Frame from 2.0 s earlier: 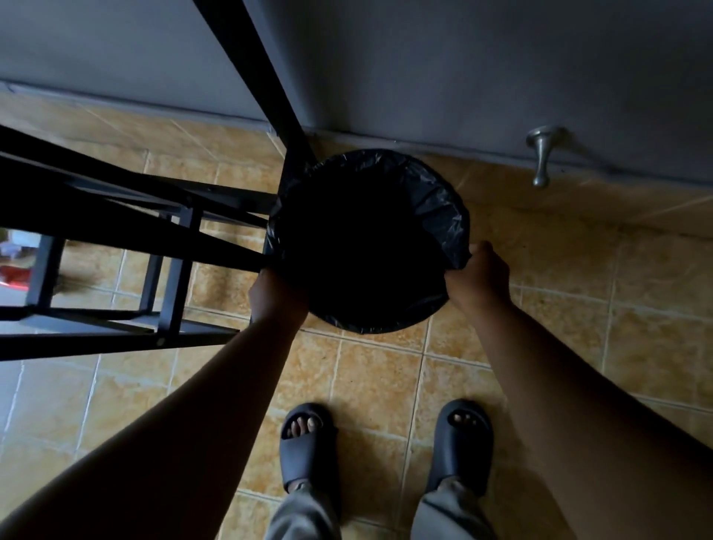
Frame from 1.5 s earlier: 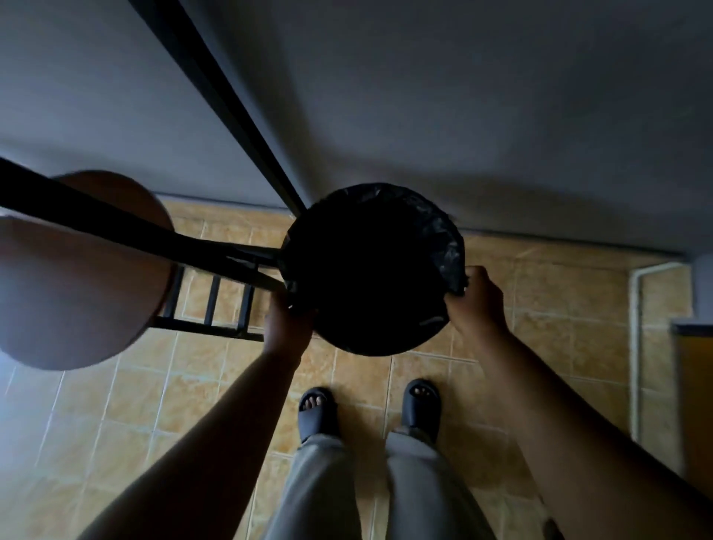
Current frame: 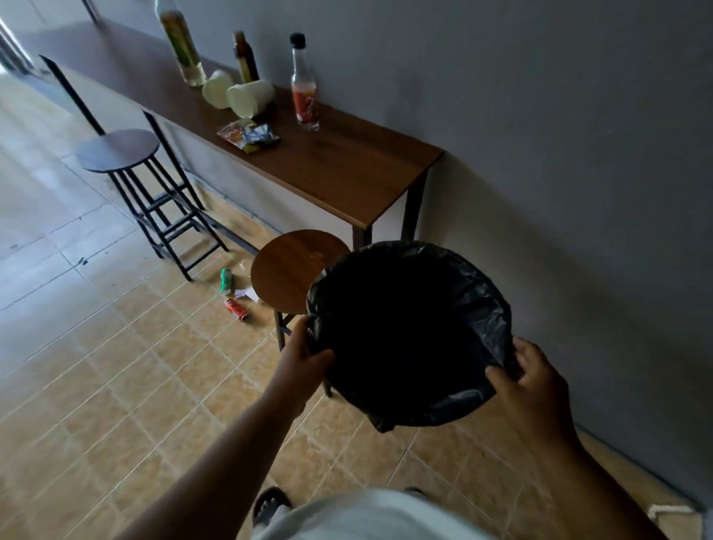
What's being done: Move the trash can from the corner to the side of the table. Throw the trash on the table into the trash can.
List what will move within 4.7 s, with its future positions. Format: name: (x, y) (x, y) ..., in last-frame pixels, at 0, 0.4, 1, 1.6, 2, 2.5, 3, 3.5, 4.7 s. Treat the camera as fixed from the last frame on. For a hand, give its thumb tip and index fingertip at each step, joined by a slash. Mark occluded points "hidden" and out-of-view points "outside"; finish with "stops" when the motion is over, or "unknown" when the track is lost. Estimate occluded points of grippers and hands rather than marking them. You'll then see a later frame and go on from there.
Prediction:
trash can with black liner: (410, 333) (241, 329) (149, 270) (161, 210) (176, 208) (179, 202) (171, 200) (167, 199) (167, 190)
bunch of snack wrappers: (248, 135) (248, 135) (248, 135) (248, 135) (248, 135) (240, 126) (158, 170) hidden hidden
white paper cup: (251, 98) (251, 98) (251, 98) (251, 98) (251, 98) (251, 98) (251, 98) (251, 98) (178, 69)
left hand: (336, 359)/(327, 320) (160, 363)/(163, 325) (88, 305)/(80, 279) (110, 228)/(104, 213) (127, 215)/(126, 195) (127, 207)/(130, 185) (121, 207)/(123, 183) (115, 207)/(116, 185) (112, 196)/(116, 176)
right hand: (491, 368)/(501, 338) (317, 344)/(331, 313) (214, 270)/(231, 244) (218, 213)/(235, 200) (213, 153)/(220, 147) (245, 136)/(249, 129) (179, 178)/(173, 167) (165, 222)/(175, 226) (240, 90)/(240, 70)

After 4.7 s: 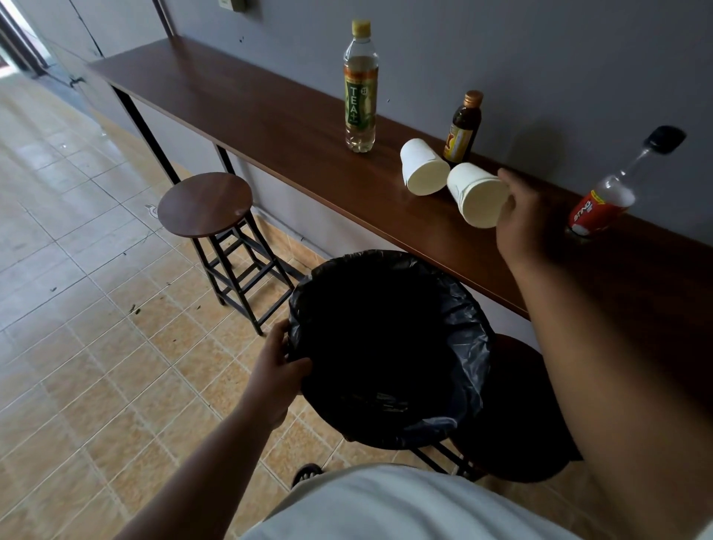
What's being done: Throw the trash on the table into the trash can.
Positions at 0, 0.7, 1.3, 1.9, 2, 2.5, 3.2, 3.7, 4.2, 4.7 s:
trash can with black liner: (390, 349) (391, 355) (377, 346) (372, 335) (371, 336) (387, 355) (440, 389) (413, 379) (332, 376) (322, 345)
white paper cup: (478, 195) (309, 353) stops
white paper cup: (423, 167) (423, 167) (416, 167) (379, 215) (375, 281) (355, 365) stops
clear bottle with red label and black cap: (608, 198) (608, 198) (608, 198) (608, 198) (608, 198) (608, 198) (608, 198) (486, 235) (312, 376) (290, 339)
left hand: (316, 365)/(308, 322) (315, 373)/(305, 328) (302, 369)/(291, 326) (300, 356)/(287, 314) (301, 357)/(288, 314) (313, 375)/(305, 330) (358, 391)/(361, 343) (331, 388)/(329, 338) (254, 391)/(248, 347) (245, 359)/(241, 319)
right hand: (512, 198)/(509, 166) (396, 347)/(379, 334) (428, 179)/(428, 144) (409, 206)/(389, 179) (398, 261)/(375, 243) (417, 327)/(408, 308) (614, 170)/(677, 119) (529, 191)/(557, 153) (307, 331)/(317, 310) (337, 238)/(341, 227)

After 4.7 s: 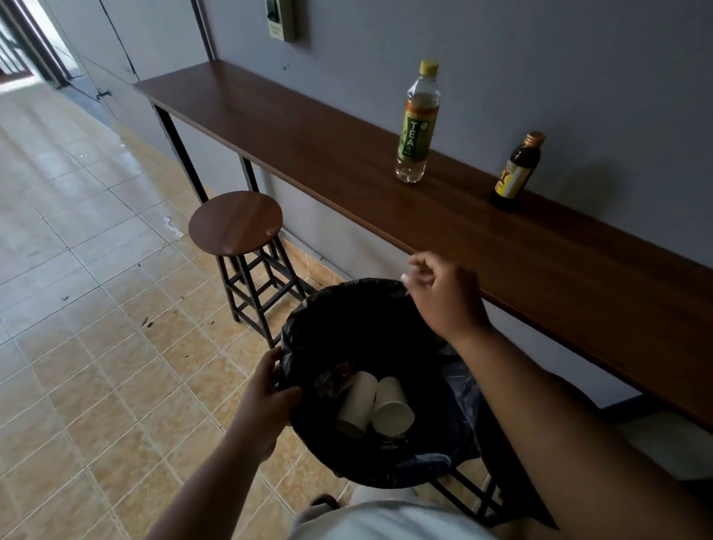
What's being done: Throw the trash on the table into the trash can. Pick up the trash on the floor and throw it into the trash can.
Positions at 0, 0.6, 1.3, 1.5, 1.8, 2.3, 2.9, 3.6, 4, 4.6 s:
trash can with black liner: (382, 383) (393, 361) (387, 365) (381, 370) (374, 368) (368, 350) (369, 342) (342, 385) (299, 412) (270, 442)
small brown bottle with yellow label: (517, 171) (510, 178) (391, 332) (378, 356) (266, 404) stops
tea bottle with green label and yellow cap: (418, 126) (418, 126) (418, 126) (418, 126) (418, 126) (418, 126) (406, 142) (337, 401) (260, 414) (260, 414)
left hand: (304, 396)/(298, 352) (325, 365)/(325, 323) (318, 384)/(309, 342) (307, 393)/(297, 350) (300, 393)/(290, 349) (302, 367)/(288, 329) (302, 365)/(286, 325) (269, 435)/(250, 391) (218, 473)/(201, 426) (220, 484)/(203, 452)
right hand: (406, 274)/(408, 263) (528, 150)/(530, 141) (397, 309)/(394, 292) (382, 351)/(376, 343) (364, 354)/(359, 342) (415, 133)/(425, 106) (413, 95)/(422, 77) (307, 366)/(304, 351) (309, 359)/(307, 335) (320, 387)/(314, 368)

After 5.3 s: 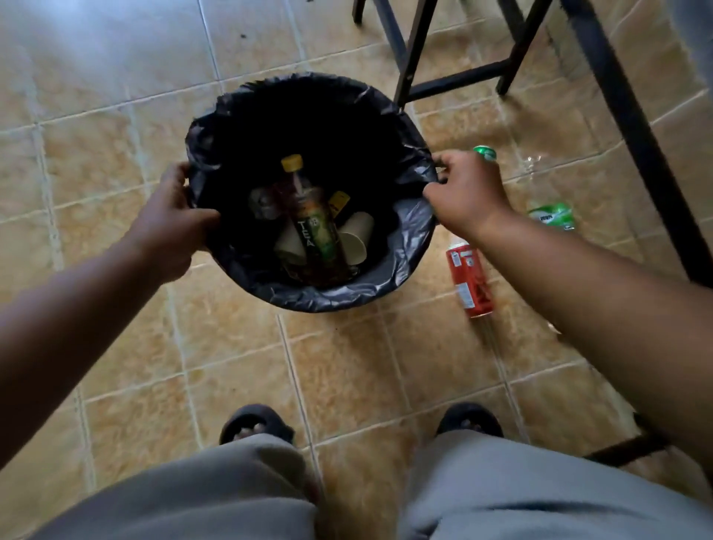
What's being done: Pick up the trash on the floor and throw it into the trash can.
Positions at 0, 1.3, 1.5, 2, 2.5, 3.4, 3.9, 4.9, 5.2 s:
trash can with black liner: (311, 191) (299, 158) stops
red soda can: (470, 279) (470, 279) (474, 277) (471, 270) (463, 143) (288, 212) (282, 205) stops
white paper cup: hidden (534, 264) (530, 264) (527, 260) (524, 96) (320, 163) stops
green soda can: (483, 155) (483, 155) (483, 155) (483, 155) (483, 155) (483, 155) (483, 155) (467, 187) (493, 169)
crumpled pale purple paper: hidden (488, 232) (488, 232) (488, 232) (488, 232) (488, 232) (488, 232) (488, 239) (505, 214)
left hand: (232, 221)/(214, 172) (483, 261)/(458, 239) (494, 273)/(456, 263) (485, 280)/(461, 269) (478, 174)/(434, 144) (298, 156)/(253, 125) (506, 162)/(478, 133) (477, 214)/(452, 210) (502, 201)/(476, 199)
right hand: (428, 189)/(419, 175) (517, 216)/(531, 207) (512, 251)/(545, 234) (522, 255)/(544, 247) (527, 92)/(567, 45) (448, 115)/(458, 97) (503, 208)/(515, 199) (501, 241)/(498, 237) (511, 218)/(514, 218)

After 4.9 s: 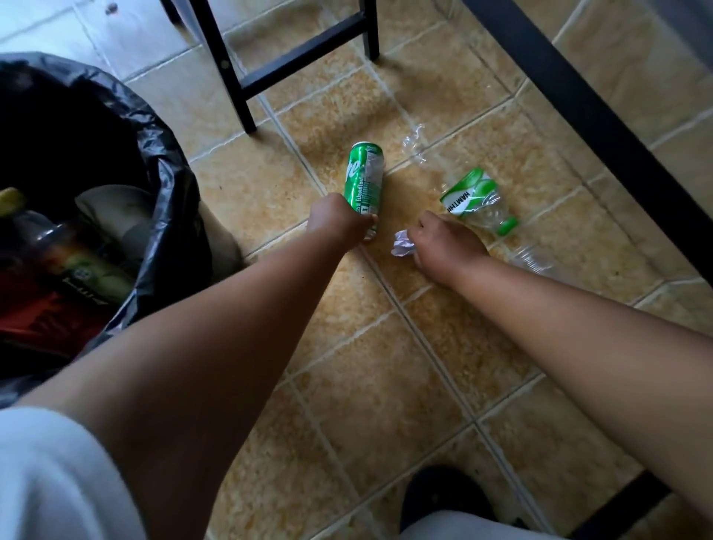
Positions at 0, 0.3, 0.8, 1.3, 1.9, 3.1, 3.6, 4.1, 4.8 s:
green soda can: (363, 184) (378, 154) outside (62, 193) (135, 191) stops
crumpled pale purple paper: (404, 243) (409, 208) (71, 41) (99, 282) hidden hidden hidden hidden hidden
clear water bottle with green label and cap: (459, 185) (459, 185) (459, 185) (459, 185) (459, 185) (417, 203) (370, 134) outside (87, 175)
clear plastic cup: (535, 264) (535, 264) (535, 264) (535, 264) (535, 264) (518, 253) (475, 167) outside (157, 214)
crumpled white paper: (517, 320) (517, 320) (517, 320) (517, 320) (517, 320) (503, 284) (439, 213) outside hidden
left hand: (378, 217)/(349, 220) (390, 195)/(361, 199) outside (42, 257)/(1, 271) (404, 169)/(374, 111) (404, 230)/(399, 193) (359, 170)/(322, 131) outside outside
right hand: (420, 242)/(416, 237) (416, 211)/(423, 210) (77, 22)/(118, 30) (86, 240)/(97, 185) (513, 204)/(528, 198) (509, 280)/(537, 224) (445, 210)/(493, 126) outside outside/(18, 92)

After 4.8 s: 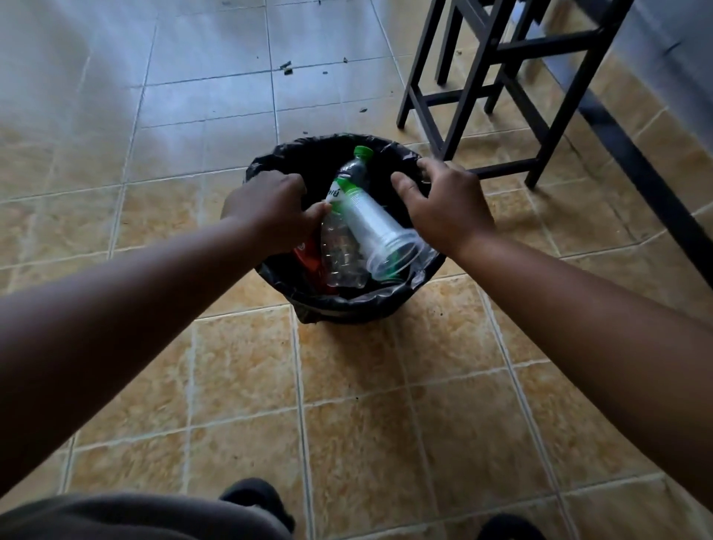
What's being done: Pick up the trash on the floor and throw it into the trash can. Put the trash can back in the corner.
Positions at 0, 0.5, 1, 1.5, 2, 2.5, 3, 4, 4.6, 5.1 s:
trash can with black liner: (345, 227) (349, 224) (351, 19) hidden hidden hidden hidden hidden hidden hidden
left hand: (330, 202)/(298, 200) (251, 214)/(243, 199) (147, 26)/(161, 63) unknown
right hand: (396, 174)/(417, 165) (444, 208)/(442, 206) (556, 5)/(541, 13) unknown

